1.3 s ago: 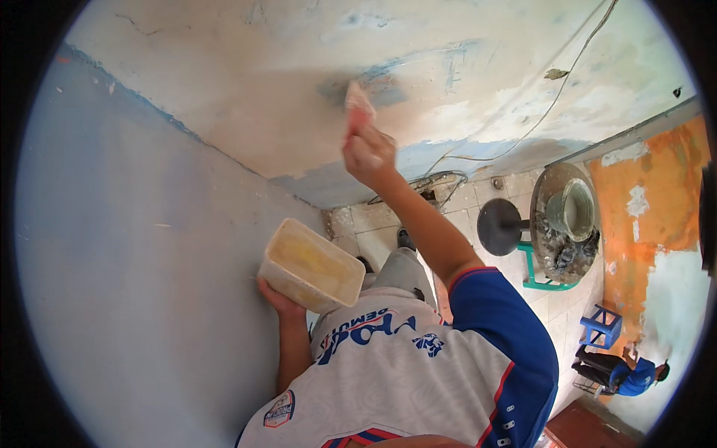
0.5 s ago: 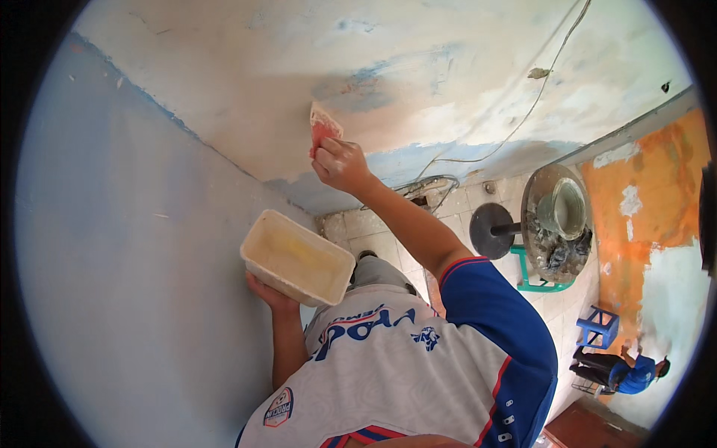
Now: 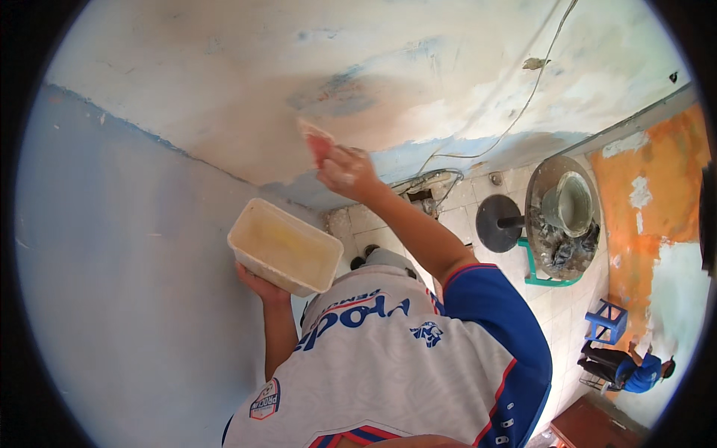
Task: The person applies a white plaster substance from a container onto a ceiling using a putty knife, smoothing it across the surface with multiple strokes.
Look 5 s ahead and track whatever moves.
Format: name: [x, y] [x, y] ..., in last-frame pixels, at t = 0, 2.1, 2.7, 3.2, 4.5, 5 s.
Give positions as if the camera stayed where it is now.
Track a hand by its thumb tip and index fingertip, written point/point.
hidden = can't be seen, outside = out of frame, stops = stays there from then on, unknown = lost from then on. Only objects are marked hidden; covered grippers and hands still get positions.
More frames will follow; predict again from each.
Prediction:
white rectangular plastic container: [285, 248] [266, 247] [280, 247] [282, 261] [280, 267] [285, 273]
red plastic putty knife: [317, 141] [360, 106] [361, 87] [467, 54] [465, 84] [354, 157]
left hand: [237, 260]/[253, 232] [227, 263]/[239, 233] [239, 264]/[249, 235] [242, 279]/[252, 250] [236, 281]/[248, 255] [236, 282]/[250, 257]
right hand: [332, 151]/[340, 159] [343, 134]/[348, 136] [339, 107]/[346, 107] [445, 71]/[447, 83] [449, 91]/[449, 106] [346, 158]/[352, 168]

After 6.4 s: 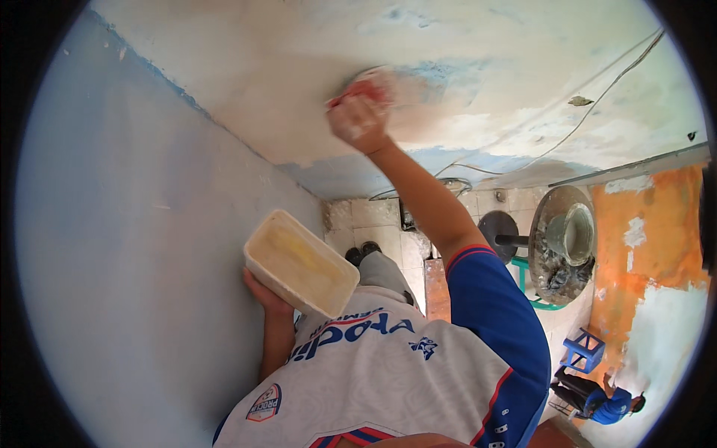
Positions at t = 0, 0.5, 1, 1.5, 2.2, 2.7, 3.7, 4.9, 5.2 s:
white rectangular plastic container: [301, 264] [301, 262] [305, 260] [302, 247] [328, 177] [377, 197] [417, 207] [358, 214] [362, 216]
red plastic putty knife: [366, 90] [402, 86] [401, 87] [379, 157] [381, 218] [467, 213] [482, 213] [433, 197] [436, 203]
left hand: [243, 266]/[265, 242] [246, 267]/[266, 242] [249, 265]/[269, 242] [246, 257]/[266, 233] [259, 201]/[283, 160] [297, 216]/[316, 171] [351, 212]/[370, 172] [301, 196]/[333, 181] [305, 197]/[338, 184]
right hand: [336, 104]/[342, 119] [372, 97]/[370, 106] [374, 95]/[372, 114] [404, 158]/[417, 171] [411, 227]/[418, 223] [504, 207]/[506, 184] [506, 193]/[494, 177] [463, 194]/[463, 177] [472, 213]/[460, 195]

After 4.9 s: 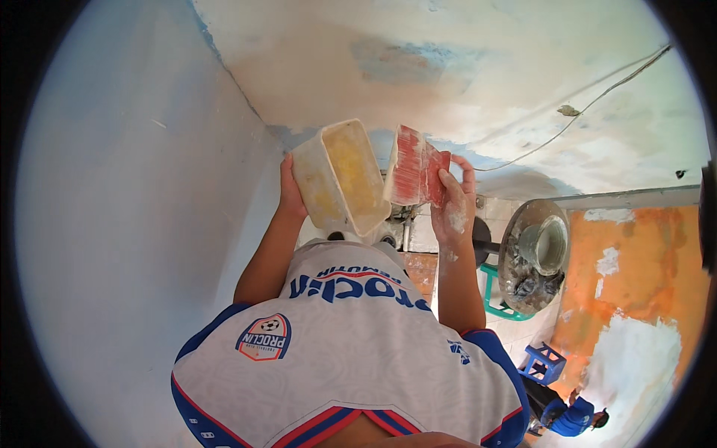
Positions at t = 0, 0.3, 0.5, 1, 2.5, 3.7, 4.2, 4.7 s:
white rectangular plastic container: [341, 179] [344, 182] [339, 181] [296, 194] [307, 192] [299, 179] stops
red plastic putty knife: [417, 170] [419, 172] [415, 147] [445, 73] [414, 87] [402, 66] [415, 86] [402, 71]
left hand: [289, 152]/[322, 144] [293, 154]/[327, 148] [286, 153]/[320, 146] [241, 187]/[269, 171] [250, 182]/[279, 167] [243, 172]/[271, 158] stops
right hand: [446, 172]/[448, 157] [453, 186]/[443, 168] [440, 146]/[435, 141] [454, 88]/[449, 88] [418, 96]/[422, 90] [397, 65]/[420, 74] [411, 90]/[427, 94] [386, 68]/[419, 77]

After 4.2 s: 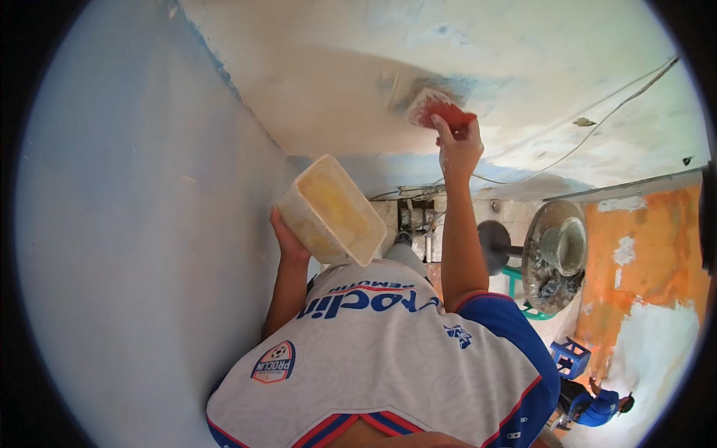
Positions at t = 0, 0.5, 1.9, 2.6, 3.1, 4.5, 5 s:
white rectangular plastic container: [333, 212] [330, 213] hidden [336, 224] [346, 208] [330, 193] [331, 205]
red plastic putty knife: [438, 112] [425, 99] [456, 111] [440, 113] [404, 97] [459, 108] [444, 131]
right hand: [435, 117]/[450, 119] [410, 97]/[442, 103] [452, 114]/[452, 106] [440, 115]/[441, 108] [412, 111]/[418, 104] [452, 116]/[454, 115] [450, 134]/[452, 131]

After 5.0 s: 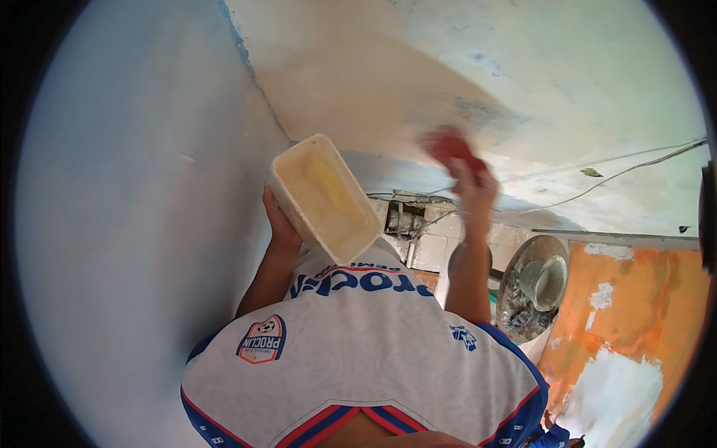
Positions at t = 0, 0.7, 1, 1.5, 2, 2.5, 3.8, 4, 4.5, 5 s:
white rectangular plastic container: [324, 200] [324, 181] [330, 185] [334, 197] [333, 198] [332, 199] [310, 208] stops
red plastic putty knife: [453, 151] [498, 143] [453, 119] [483, 136] [515, 147] [463, 150] [437, 159] [437, 133] [469, 144] [447, 156]
left hand: [266, 182]/[298, 162] [264, 175]/[296, 150] [268, 181]/[297, 156] [276, 195]/[304, 168] unknown
right hand: [458, 156]/[460, 152] [490, 149]/[492, 144] [460, 137]/[465, 131] [479, 141]/[479, 139] [511, 153]/[511, 148] [470, 157]/[471, 152] [446, 162]/[448, 159] [441, 144]/[447, 140] [467, 148]/[469, 146] [455, 162]/[457, 162]

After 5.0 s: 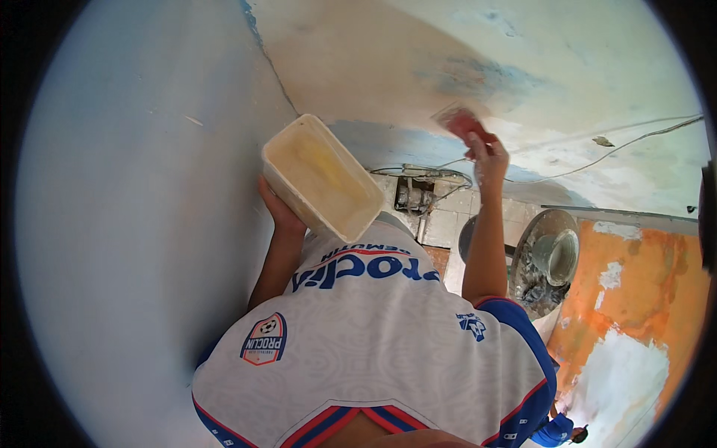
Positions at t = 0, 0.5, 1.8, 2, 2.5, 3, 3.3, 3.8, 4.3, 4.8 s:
white rectangular plastic container: [322, 179] [321, 176] [318, 170] [317, 169] [331, 158] [342, 161] [334, 171] [321, 169] [323, 171] [330, 164]
red plastic putty knife: [460, 123] [429, 92] [437, 130] [439, 146] [418, 166] [474, 129] [444, 90] [477, 108] [449, 116] [427, 97]
right hand: [468, 129]/[470, 129] [436, 100]/[445, 104] [444, 132]/[456, 135] [449, 146]/[465, 145] [424, 173]/[422, 162] [479, 128]/[475, 131] [449, 99]/[452, 99] [468, 105]/[469, 105] [457, 119]/[460, 118] [437, 103]/[446, 103]

